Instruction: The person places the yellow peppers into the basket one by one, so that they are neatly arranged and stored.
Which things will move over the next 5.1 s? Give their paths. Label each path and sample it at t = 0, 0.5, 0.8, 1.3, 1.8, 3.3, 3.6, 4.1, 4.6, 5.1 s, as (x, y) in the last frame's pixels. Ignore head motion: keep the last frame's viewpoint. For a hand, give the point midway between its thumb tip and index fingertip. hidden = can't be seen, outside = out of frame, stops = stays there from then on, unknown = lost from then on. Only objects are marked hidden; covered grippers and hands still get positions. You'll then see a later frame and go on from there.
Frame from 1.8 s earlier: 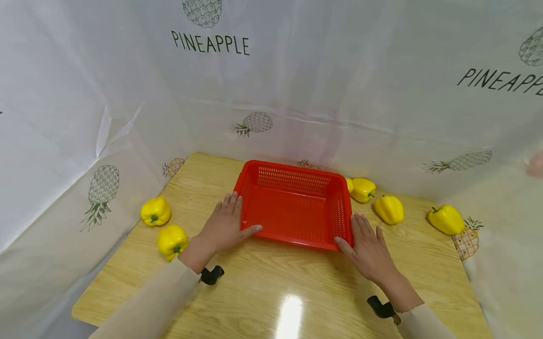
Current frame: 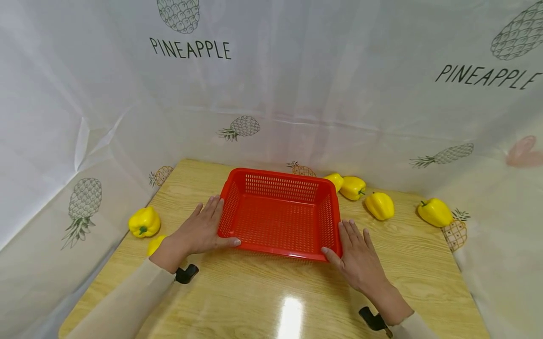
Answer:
yellow bell pepper: (335, 181) (335, 181) (335, 181) (335, 181) (335, 181) (335, 181) (335, 181) (335, 181) (342, 192) (350, 204)
right hand: (335, 238) (336, 237) (349, 220) (362, 205) (357, 193) (348, 192) (346, 196) (354, 205) (338, 192) (362, 214)

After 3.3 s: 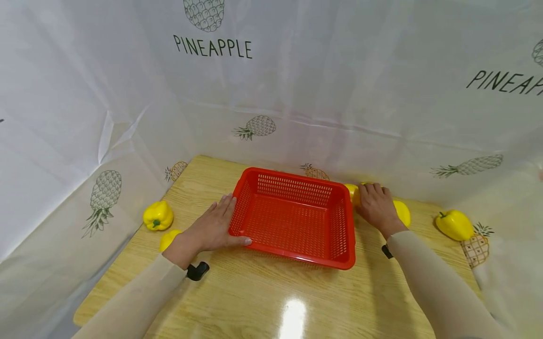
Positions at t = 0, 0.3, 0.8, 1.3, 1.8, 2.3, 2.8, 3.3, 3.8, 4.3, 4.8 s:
yellow bell pepper: (352, 192) (352, 192) (352, 192) (361, 203) (370, 214) (374, 228) (373, 229) (373, 227) (377, 219) (374, 207) (338, 183)
right hand: (363, 198) (360, 202) (368, 212) (352, 198) (377, 222) (382, 227) (380, 231) (379, 229) (387, 223) (383, 210) (343, 186)

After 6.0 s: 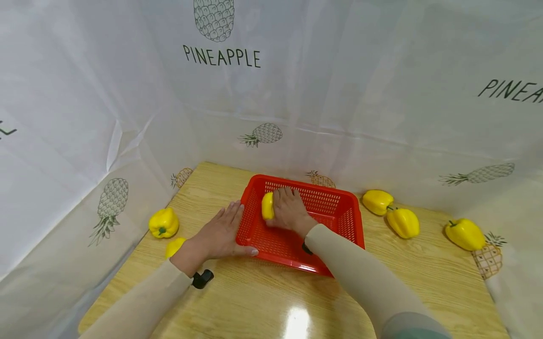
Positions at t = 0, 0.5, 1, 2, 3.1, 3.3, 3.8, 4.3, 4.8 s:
right hand: (272, 209) (271, 210) (270, 209) (345, 185) (403, 208) (406, 211) (409, 218) (406, 220) (407, 226)

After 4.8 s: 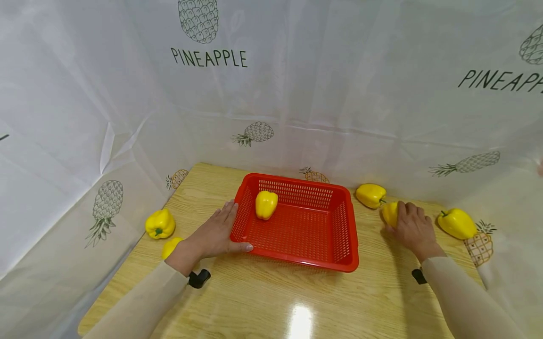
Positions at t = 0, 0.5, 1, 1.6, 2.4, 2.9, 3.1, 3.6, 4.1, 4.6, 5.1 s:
yellow bell pepper: (389, 214) (388, 221) (387, 227) (387, 226) (383, 225) (379, 221) (377, 221) (372, 216) (366, 194) (323, 182) (298, 193)
right hand: (399, 217) (397, 225) (396, 230) (395, 229) (393, 229) (388, 225) (385, 225) (382, 217) (375, 196) (328, 184) (301, 195)

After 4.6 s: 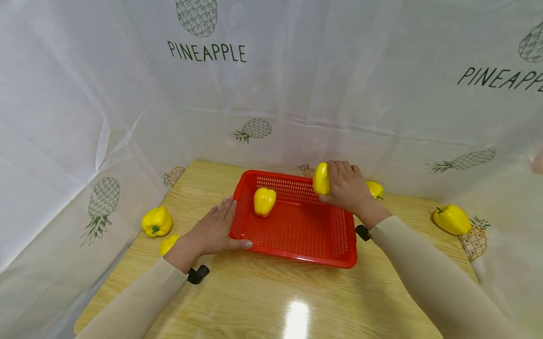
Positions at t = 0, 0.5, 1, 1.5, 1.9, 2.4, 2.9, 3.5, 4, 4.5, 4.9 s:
yellow bell pepper: (322, 179) (297, 191) (293, 202) stops
yellow bell pepper: (374, 190) (374, 190) (374, 190) (374, 190) (374, 190) (374, 190) (374, 190) (374, 190) (374, 190) (374, 190) (364, 186)
right hand: (327, 181) (300, 192) (296, 203) (294, 206) (293, 208) (293, 209) (293, 209) (300, 195) (340, 173) (372, 188) (373, 193)

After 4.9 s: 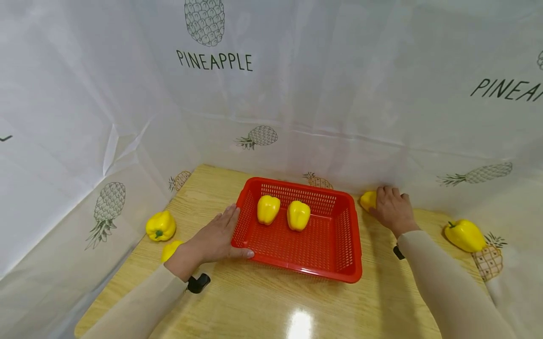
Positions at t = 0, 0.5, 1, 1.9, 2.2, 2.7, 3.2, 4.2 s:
yellow bell pepper: (368, 201) (368, 200) (369, 204) (371, 222) (374, 231) (381, 235) stops
right hand: (380, 204) (378, 206) (380, 208) (383, 220) (387, 230) (386, 234) (391, 235) (389, 238)

